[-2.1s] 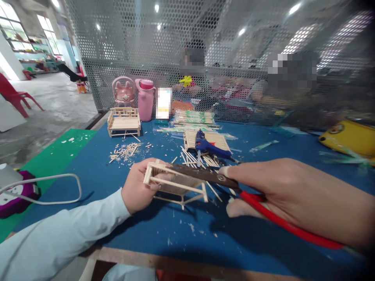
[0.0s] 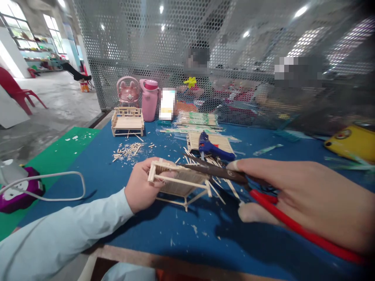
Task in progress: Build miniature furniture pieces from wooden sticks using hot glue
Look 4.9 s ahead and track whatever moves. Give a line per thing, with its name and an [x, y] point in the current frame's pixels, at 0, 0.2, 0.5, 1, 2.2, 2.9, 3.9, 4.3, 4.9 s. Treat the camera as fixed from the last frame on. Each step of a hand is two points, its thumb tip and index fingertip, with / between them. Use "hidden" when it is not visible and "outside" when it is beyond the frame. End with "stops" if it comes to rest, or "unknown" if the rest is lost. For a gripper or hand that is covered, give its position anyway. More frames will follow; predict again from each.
wooden stick furniture piece: [179, 183] [179, 185] [179, 186] [177, 184] [178, 183] [176, 182] [181, 185] [174, 166] [187, 192]
red and yellow handled scissors: [240, 179] [246, 186] [251, 189] [247, 186] hidden [255, 190] [247, 176] [208, 151] [214, 167]
left hand: [177, 173]/[174, 173] [177, 174]/[176, 174] [179, 177]/[176, 175] [178, 174]/[175, 173] [177, 173]/[174, 172] [174, 177]/[173, 174] [177, 198]/[185, 193] [168, 177]/[171, 157] [172, 162]/[177, 161]
right hand: [235, 204]/[230, 178] [249, 211]/[236, 180] [252, 214]/[239, 187] [245, 202]/[255, 198] unknown

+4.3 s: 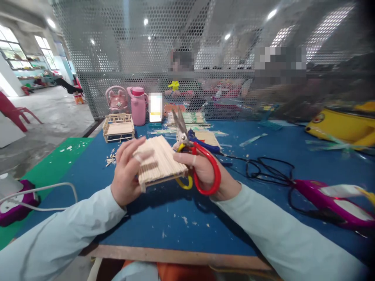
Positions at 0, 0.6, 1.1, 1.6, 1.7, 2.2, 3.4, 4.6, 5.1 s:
wooden stick furniture piece: [160, 162] [173, 184] [155, 141] [173, 148] [178, 160] [164, 161] [169, 169] [176, 179] [175, 179]
red and yellow handled scissors: [189, 145] [194, 158] [199, 148] [216, 143] [216, 142] [209, 154] [207, 167] [211, 174] [208, 174]
left hand: [155, 172]/[155, 153] [157, 158]/[163, 158] [149, 139]/[150, 138] [153, 147]/[147, 138] [153, 148]/[140, 135] [166, 169]/[157, 152] [174, 183]/[165, 166] [183, 197]/[174, 174] [183, 196]/[173, 176]
right hand: [174, 154]/[175, 149] [189, 176]/[179, 156] [190, 143]/[192, 145] [193, 145]/[202, 139] [192, 148]/[202, 139] [193, 156]/[195, 146] [216, 157]/[206, 161] [223, 165]/[210, 171] [222, 166]/[212, 170]

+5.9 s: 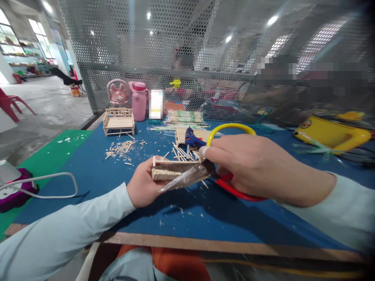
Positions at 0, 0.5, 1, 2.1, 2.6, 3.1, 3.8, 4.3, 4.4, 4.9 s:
wooden stick furniture piece: [176, 172] [178, 167] [170, 149] [169, 169] [170, 171] [172, 179] stops
red and yellow handled scissors: [207, 168] [214, 144] [195, 134] [183, 144] [224, 169] [223, 171] [222, 173] [213, 172] [213, 171] [205, 169]
left hand: [183, 186]/[173, 169] [181, 179]/[172, 163] [176, 173]/[173, 147] [170, 177]/[172, 149] [174, 168]/[170, 166] [175, 176]/[173, 172] [171, 173]/[171, 171] [170, 176]/[172, 173] [171, 174]/[170, 173] [172, 178]/[173, 171]
right hand: [220, 160]/[214, 165] [217, 150]/[212, 149] [183, 130]/[181, 135] [171, 145]/[173, 140] [229, 178]/[214, 168] unknown

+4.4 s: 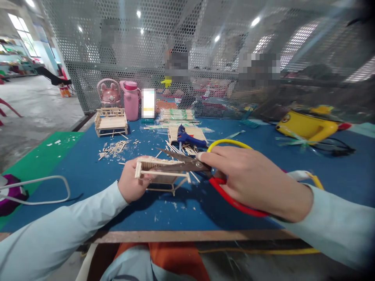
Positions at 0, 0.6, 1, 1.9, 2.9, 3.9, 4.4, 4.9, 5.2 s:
wooden stick furniture piece: [162, 173] [163, 172] [164, 173] [168, 180] [160, 166] [150, 151] [151, 159] [146, 167] [146, 159]
red and yellow handled scissors: [203, 165] [195, 164] [199, 166] [202, 173] [191, 152] [191, 149] [192, 152] [191, 153] [184, 158]
left hand: [163, 171]/[163, 169] [164, 175]/[166, 168] [165, 176]/[166, 171] [168, 184]/[171, 178] [159, 167]/[159, 163] [150, 148]/[147, 140] [148, 145]/[148, 146] [144, 138]/[146, 146] [141, 136]/[145, 149]
right hand: [215, 170]/[202, 169] [209, 171]/[191, 164] [215, 173]/[195, 167] [216, 171]/[205, 174] [199, 155]/[190, 149] [177, 158]/[177, 147] [173, 168]/[176, 154] [171, 163]/[176, 153] [171, 167]/[170, 158]

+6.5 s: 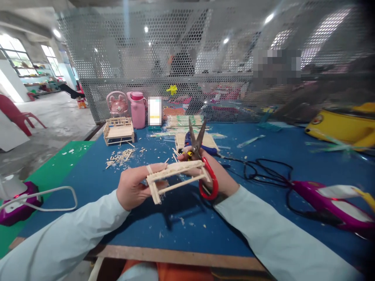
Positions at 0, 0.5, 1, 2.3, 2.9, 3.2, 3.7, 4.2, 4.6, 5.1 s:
wooden stick furniture piece: [176, 176] [174, 170] [172, 200] [166, 178] [165, 175] [161, 174] [163, 176] [165, 185] [166, 187] [168, 185]
red and yellow handled scissors: [196, 155] [209, 154] [192, 162] [199, 167] [206, 173] [204, 166] [203, 173] [207, 182] [210, 188] [205, 189]
left hand: [163, 186]/[162, 167] [159, 177]/[167, 170] [157, 160]/[160, 154] [163, 184]/[155, 168] [162, 188]/[172, 176] [159, 177]/[160, 163] [159, 178]/[164, 168] [162, 184]/[168, 176] [164, 185]/[170, 178] [165, 185]/[169, 177]
right hand: [182, 169]/[185, 152] [190, 167]/[192, 153] [190, 176]/[176, 166] [185, 179]/[184, 169] [184, 182]/[187, 170] [182, 177]/[186, 168] [207, 178]/[194, 168] [217, 181]/[202, 176] [221, 184]/[207, 183] unknown

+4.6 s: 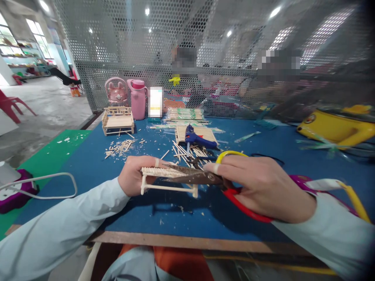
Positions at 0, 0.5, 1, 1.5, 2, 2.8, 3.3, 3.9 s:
wooden stick furniture piece: [169, 177] [171, 175] [171, 178] [174, 182] [174, 183] [178, 190] [169, 167] [171, 167]
red and yellow handled scissors: [212, 178] [208, 179] [203, 181] [206, 184] [204, 181] [197, 183] [200, 170] [200, 173]
left hand: [167, 175]/[172, 168] [168, 175]/[172, 167] [171, 182]/[173, 172] [174, 187]/[177, 179] [174, 188]/[179, 177] [178, 190]/[183, 182] [166, 169]/[170, 163] [171, 175]/[170, 164]

